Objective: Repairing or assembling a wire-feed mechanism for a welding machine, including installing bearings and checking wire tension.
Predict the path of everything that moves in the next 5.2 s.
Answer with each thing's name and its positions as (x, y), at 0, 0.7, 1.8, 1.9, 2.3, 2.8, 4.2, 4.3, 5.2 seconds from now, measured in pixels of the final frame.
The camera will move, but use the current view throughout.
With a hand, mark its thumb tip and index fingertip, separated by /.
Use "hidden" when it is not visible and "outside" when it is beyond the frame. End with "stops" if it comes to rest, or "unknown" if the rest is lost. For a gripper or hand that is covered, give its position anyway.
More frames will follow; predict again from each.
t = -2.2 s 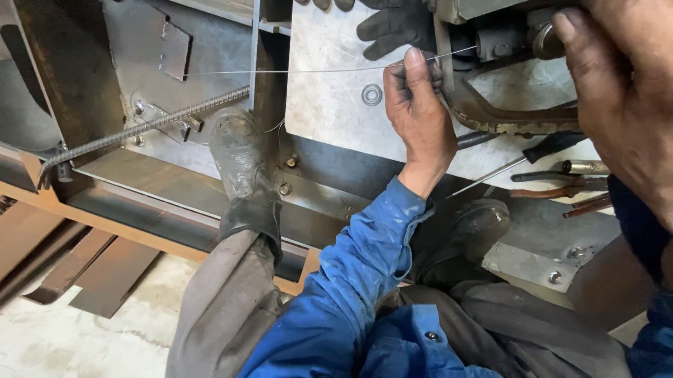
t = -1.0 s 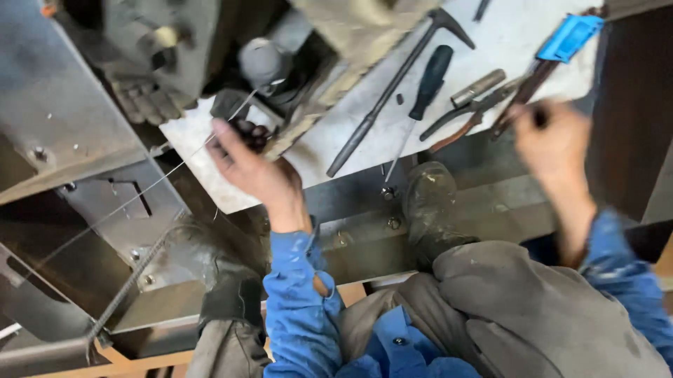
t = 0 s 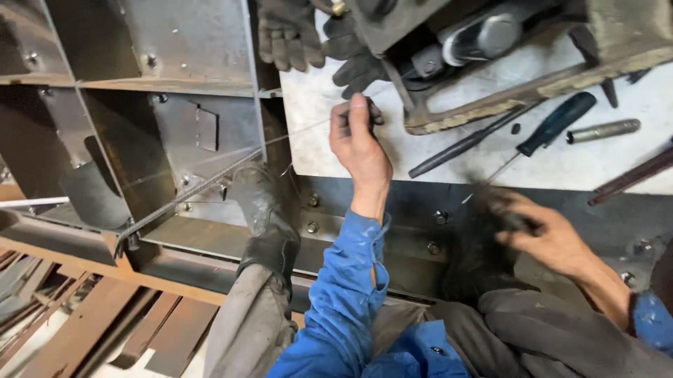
thin welding wire: (276, 140) (264, 153) (276, 167) (277, 167) (275, 157) (284, 162) (282, 158) (282, 158) (292, 144)
long-nose pliers: (496, 205) (390, 142) (385, 128) (385, 128) (385, 139) (405, 116) (399, 115) (399, 115) (410, 142)
left hand: (355, 101)/(365, 109) (331, 119)/(338, 127) (336, 124)/(340, 129) (336, 123)/(340, 127) (333, 120)/(336, 124) (335, 124)/(340, 129) (334, 121)/(338, 126) (333, 121)/(338, 125) (332, 114)/(332, 117)
right hand: (501, 241)/(495, 215) (406, 193)/(398, 164) (372, 157)/(387, 151) (372, 157)/(387, 149) (382, 173)/(388, 148) (390, 151)/(395, 142) (386, 141)/(401, 131) (387, 141)/(402, 130) (400, 174)/(405, 160)

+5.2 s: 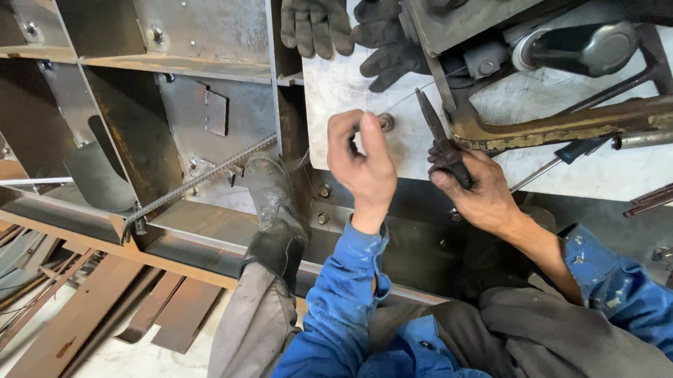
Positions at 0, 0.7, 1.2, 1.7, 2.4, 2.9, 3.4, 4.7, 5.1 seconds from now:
thin welding wire: (321, 145) (240, 75) hidden hidden hidden hidden hidden hidden hidden
left hand: (368, 114)/(366, 116) (285, 89)/(283, 60) unknown
right hand: (433, 179)/(436, 162) (429, 176)/(440, 160) (417, 188)/(418, 153) (408, 210)/(398, 171) unknown

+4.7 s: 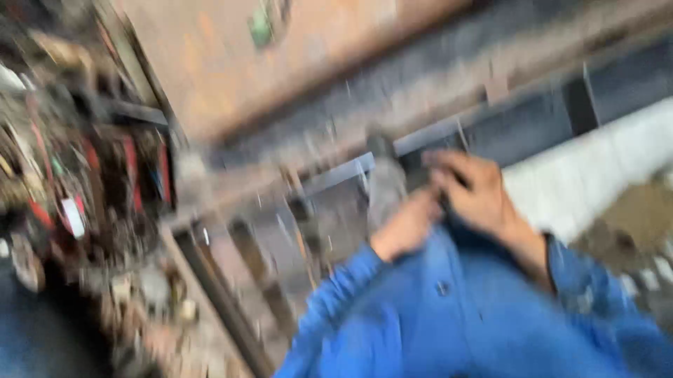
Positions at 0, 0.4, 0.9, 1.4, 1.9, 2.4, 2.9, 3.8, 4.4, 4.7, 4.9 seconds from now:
left hand: (432, 201)/(439, 180) (407, 118)/(415, 81) outside outside outside outside outside outside outside outside outside
right hand: (431, 176)/(425, 165) (415, 87)/(409, 107) outside outside outside outside outside outside outside outside outside

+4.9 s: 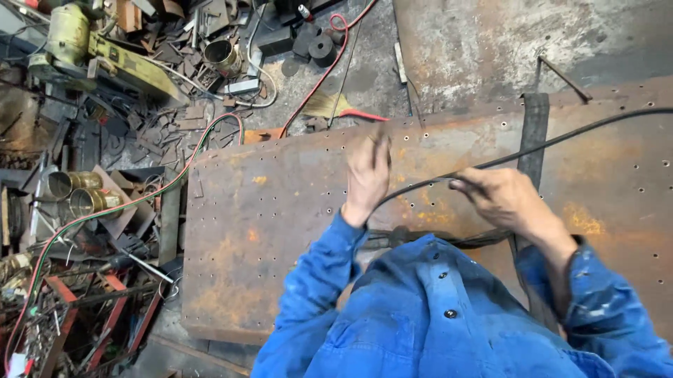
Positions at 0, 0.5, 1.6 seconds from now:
thin welding wire: (415, 181) (432, 204) hidden
left hand: (383, 145)/(384, 147) (420, 222)/(417, 222) (266, 234)/(253, 225)
right hand: (453, 187)/(457, 184) (443, 199)/(446, 201) (502, 233)/(507, 227)

